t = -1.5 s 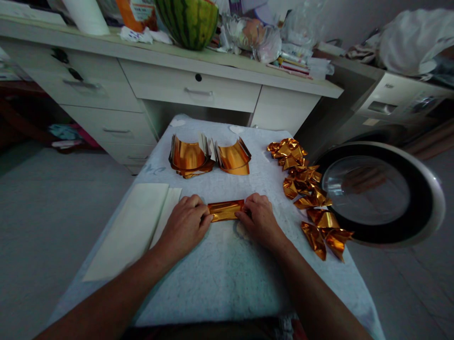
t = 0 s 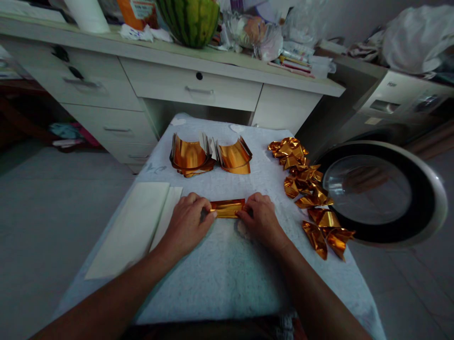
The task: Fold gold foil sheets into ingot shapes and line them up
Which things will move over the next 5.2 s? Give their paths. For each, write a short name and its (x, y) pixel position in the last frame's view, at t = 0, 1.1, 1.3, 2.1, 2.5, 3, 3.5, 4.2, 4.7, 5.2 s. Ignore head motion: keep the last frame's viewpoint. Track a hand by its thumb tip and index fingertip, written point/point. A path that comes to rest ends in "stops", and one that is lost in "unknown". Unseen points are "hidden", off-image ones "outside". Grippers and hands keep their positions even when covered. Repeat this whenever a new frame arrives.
right hand: (238, 211)/(244, 215) (240, 212)/(244, 216) (239, 212)/(244, 215) (240, 212)/(244, 213) (240, 212)/(244, 214) (240, 212)/(244, 214) (240, 211)/(243, 208) (234, 217)/(232, 214) (236, 212)/(236, 211) (235, 211)/(236, 214)

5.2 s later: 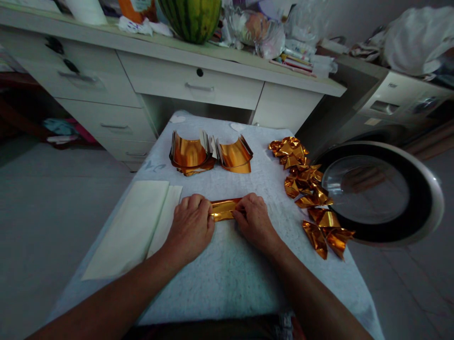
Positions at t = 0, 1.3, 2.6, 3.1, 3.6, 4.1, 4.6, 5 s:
left hand: (208, 216)/(210, 214) (213, 232)/(226, 225) (206, 236)/(216, 229) (207, 234)/(217, 228) (207, 234)/(218, 225) (207, 235)/(218, 226) (204, 236)/(212, 232) (202, 235)/(210, 232)
right hand: (236, 211)/(236, 214) (236, 211)/(234, 211) (235, 213)/(243, 206) (244, 213)/(250, 201) (255, 209)/(255, 200) (230, 217)/(228, 218) (226, 217)/(229, 211) (238, 214)/(242, 203)

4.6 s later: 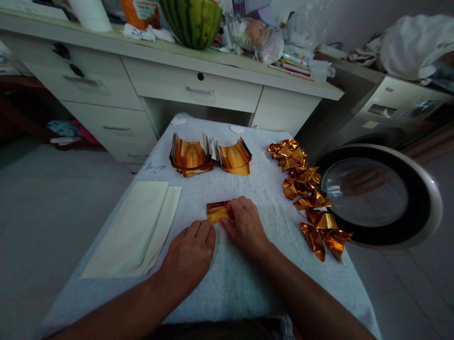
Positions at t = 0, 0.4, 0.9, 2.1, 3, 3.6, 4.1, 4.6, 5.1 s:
gold foil sheet with white back: (224, 211) (227, 211) (226, 212) (225, 212) (224, 214) (229, 215) (221, 198) (225, 205) (224, 209)
left hand: (203, 236)/(210, 232) (201, 236)/(208, 233) (200, 237)/(209, 233) (220, 212)/(223, 211) (214, 205)/(210, 197) (225, 220)/(231, 211) (218, 208)/(216, 214) (214, 204)/(214, 212) (209, 204)/(205, 196)
right hand: (224, 218)/(227, 212) (237, 215)/(241, 205) (253, 214)/(246, 203) (242, 207)/(244, 207) (240, 208)/(243, 206) (238, 206)/(238, 206) (225, 226)/(217, 207) (244, 202)/(241, 203) (242, 202)/(242, 205)

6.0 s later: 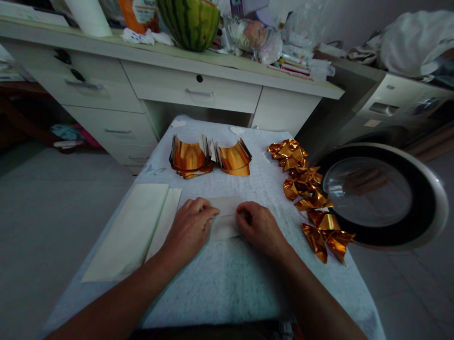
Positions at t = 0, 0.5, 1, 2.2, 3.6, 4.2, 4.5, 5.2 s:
left hand: (209, 219)/(219, 214) (215, 224)/(226, 219) (217, 226)/(225, 220) (213, 219)/(215, 216) (209, 215)/(202, 210) (209, 214)/(203, 209) (208, 212)/(208, 194) (210, 211)/(229, 194)
right hand: (240, 217)/(236, 214) (250, 225)/(235, 216) (237, 234)/(231, 227) (237, 212)/(239, 215) (236, 211)/(237, 213) (240, 210)/(242, 196) (240, 210)/(242, 203) (239, 211)/(239, 206)

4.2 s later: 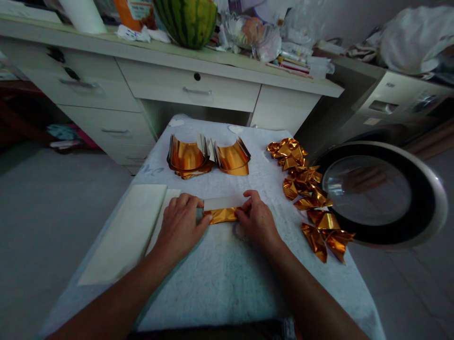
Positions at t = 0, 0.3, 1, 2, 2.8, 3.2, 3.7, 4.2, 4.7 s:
left hand: (208, 214)/(202, 210) (207, 213)/(207, 194) (209, 211)/(228, 194) (226, 212)/(220, 213) stops
right hand: (239, 210)/(241, 196) (239, 210)/(241, 203) (239, 211)/(238, 206) (238, 211)/(238, 206) (240, 209)/(241, 201) (241, 210)/(238, 203) (241, 210)/(239, 200) (242, 210)/(239, 201) (237, 211)/(228, 206)

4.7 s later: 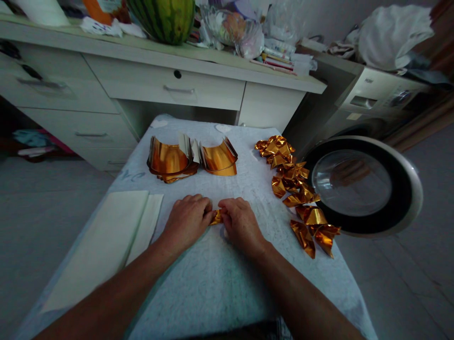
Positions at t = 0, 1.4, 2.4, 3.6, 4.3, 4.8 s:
gold foil sheet with white back: (217, 212) (212, 214) (208, 213) stops
left hand: (212, 212)/(208, 215) (207, 208)/(204, 209) (197, 200)/(195, 202) (202, 246)/(208, 225) (210, 246)/(214, 223) (200, 249)/(203, 229)
right hand: (225, 213)/(216, 208) (211, 220)/(217, 215) (212, 219)/(217, 215) (210, 216)/(218, 213) (223, 214)/(218, 201) (206, 221)/(221, 198)

